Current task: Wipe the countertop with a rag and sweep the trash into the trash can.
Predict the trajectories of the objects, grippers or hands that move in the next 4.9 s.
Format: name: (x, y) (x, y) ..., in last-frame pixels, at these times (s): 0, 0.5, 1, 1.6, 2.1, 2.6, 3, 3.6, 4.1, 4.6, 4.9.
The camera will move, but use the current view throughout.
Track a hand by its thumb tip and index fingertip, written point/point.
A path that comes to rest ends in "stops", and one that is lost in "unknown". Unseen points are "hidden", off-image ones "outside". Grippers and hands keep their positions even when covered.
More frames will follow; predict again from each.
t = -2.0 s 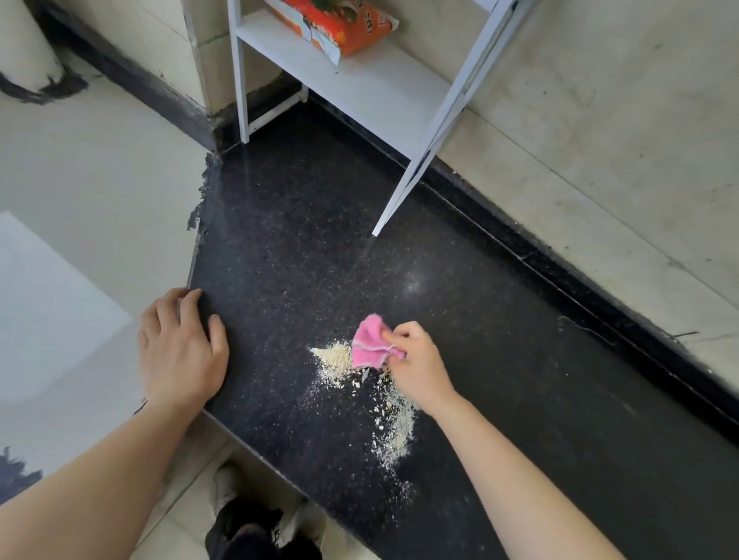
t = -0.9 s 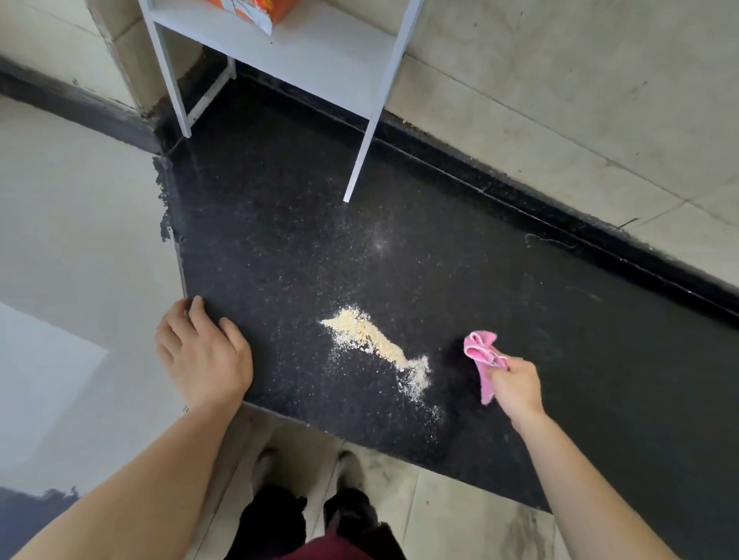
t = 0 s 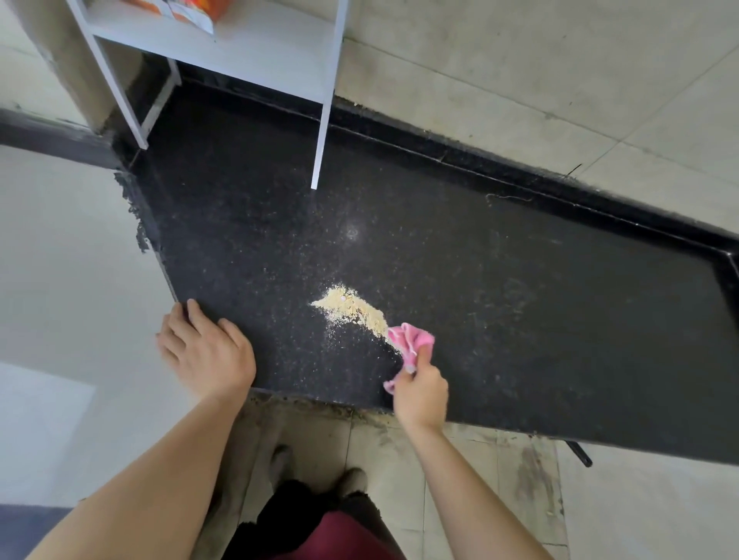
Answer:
pink rag: (409, 344) (398, 273) (332, 312) (350, 347) outside outside hidden outside outside outside outside
pile of pale crumbs: (352, 311) (349, 315) (361, 332) (358, 329) stops
left hand: (217, 321)/(187, 307) (219, 322)/(189, 309) (219, 319)/(188, 307) (270, 415)/(247, 386) outside outside unknown
right hand: (410, 365)/(413, 346) (408, 279)/(393, 269) (341, 300)/(315, 305) (364, 346)/(344, 343) outside outside unknown

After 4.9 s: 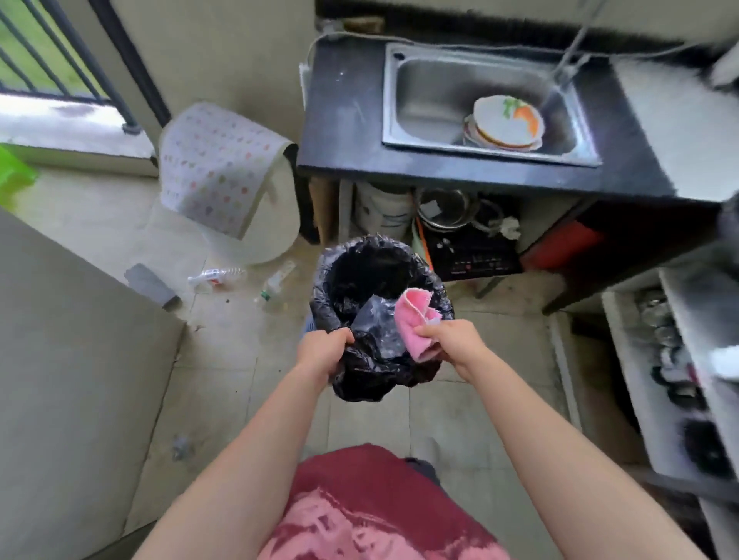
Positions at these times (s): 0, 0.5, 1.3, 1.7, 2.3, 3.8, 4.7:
pink rag: (416, 320) (713, 381) outside outside outside outside (450, 287)
trash can with black liner: (379, 314) (630, 354) (709, 301) (698, 292) (699, 292) (708, 284) (409, 319)
left hand: (352, 339)/(344, 344) (625, 353)/(616, 349) (712, 282)/(710, 280) (708, 275)/(709, 270) (717, 271)/(709, 264) (712, 273)/(702, 272) (400, 350)/(400, 360)
right hand: (414, 339)/(420, 338) (713, 393)/(710, 374) outside outside outside outside (456, 295)/(465, 292)

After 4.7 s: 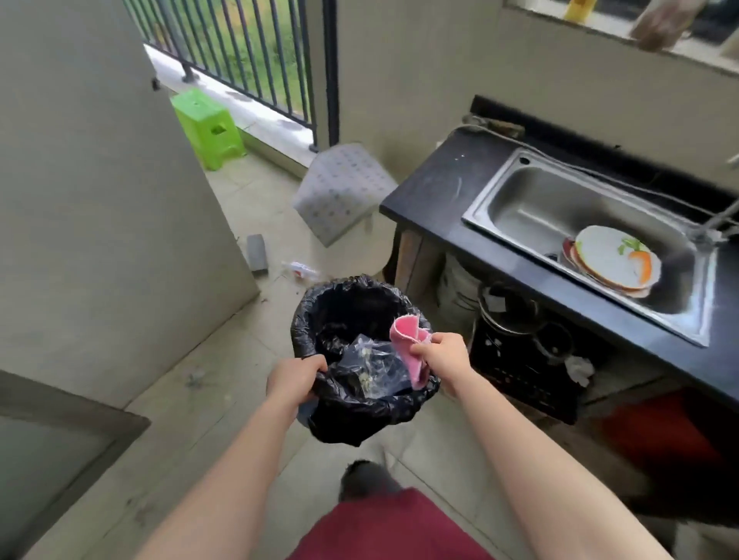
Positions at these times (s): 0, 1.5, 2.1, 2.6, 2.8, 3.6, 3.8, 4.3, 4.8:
pink rag: (409, 344) (232, 321) (196, 266) (250, 255) (325, 280) (730, 349) outside outside outside
trash can with black liner: (363, 356) (215, 326) (209, 322) (209, 322) (209, 322) hidden hidden hidden hidden
left hand: (325, 367)/(318, 373) (206, 354)/(201, 359) (181, 266)/(188, 270) (242, 259)/(253, 255) (311, 279)/(331, 271) (694, 336)/(716, 316) outside outside outside
right hand: (411, 355)/(420, 356) (234, 319)/(239, 322) (195, 264)/(202, 270) (248, 274)/(256, 261) (336, 279)/(340, 278) outside outside outside outside

